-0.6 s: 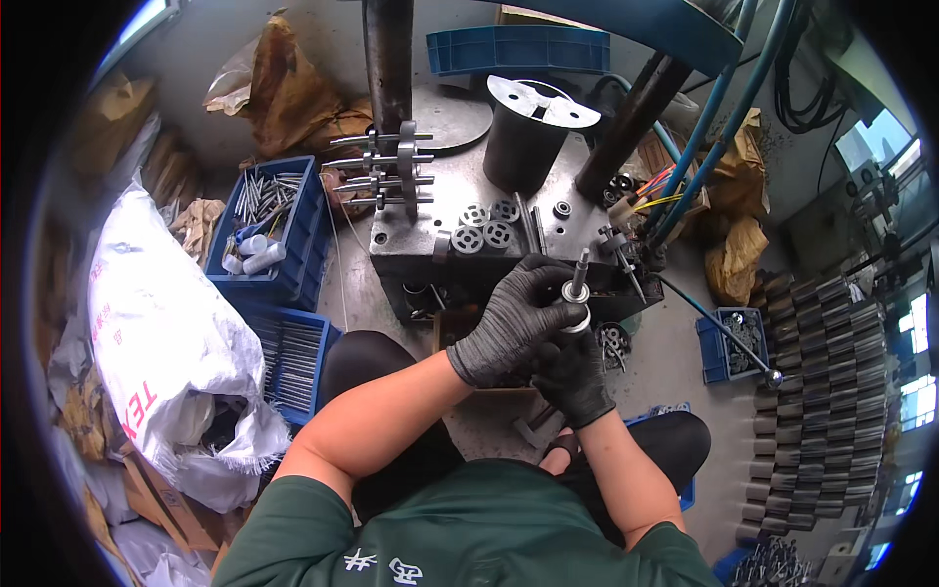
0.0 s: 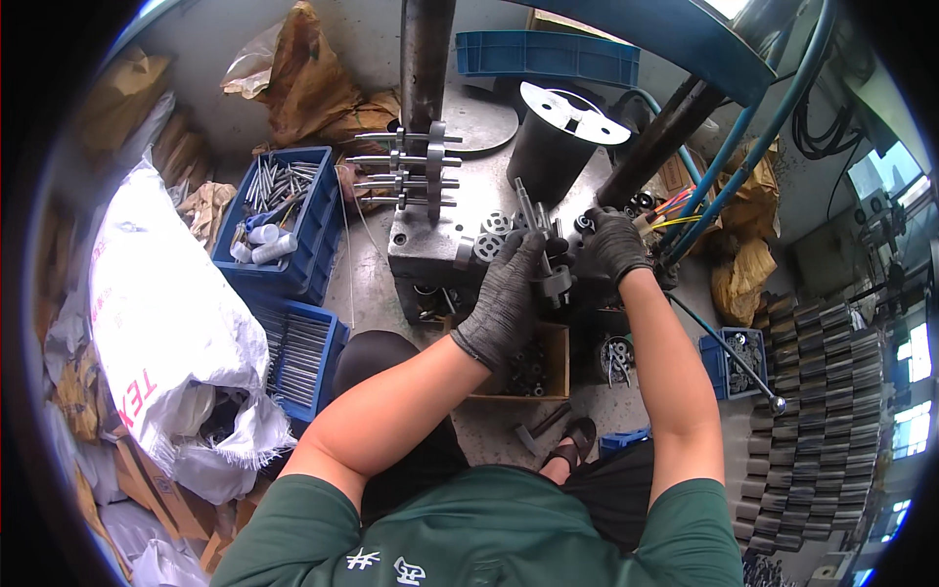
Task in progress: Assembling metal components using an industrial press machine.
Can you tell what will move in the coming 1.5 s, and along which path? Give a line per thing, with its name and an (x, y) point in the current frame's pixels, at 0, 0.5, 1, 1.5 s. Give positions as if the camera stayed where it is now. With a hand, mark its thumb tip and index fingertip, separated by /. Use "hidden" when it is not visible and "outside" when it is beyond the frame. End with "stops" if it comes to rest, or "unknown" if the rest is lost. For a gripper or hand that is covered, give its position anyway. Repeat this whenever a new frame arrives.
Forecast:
metal shaft with rotor disc: (546, 264) (508, 247) (510, 248) (470, 215)
small metal ring bushing: (584, 223) (628, 139) (601, 126) (568, 130)
left hand: (536, 230)/(555, 240) (475, 207)/(514, 218) (478, 206)/(519, 219) (458, 210)/(478, 195)
right hand: (586, 231)/(589, 220) (623, 145)/(628, 143) (594, 128)/(600, 123) (555, 300)/(550, 284)

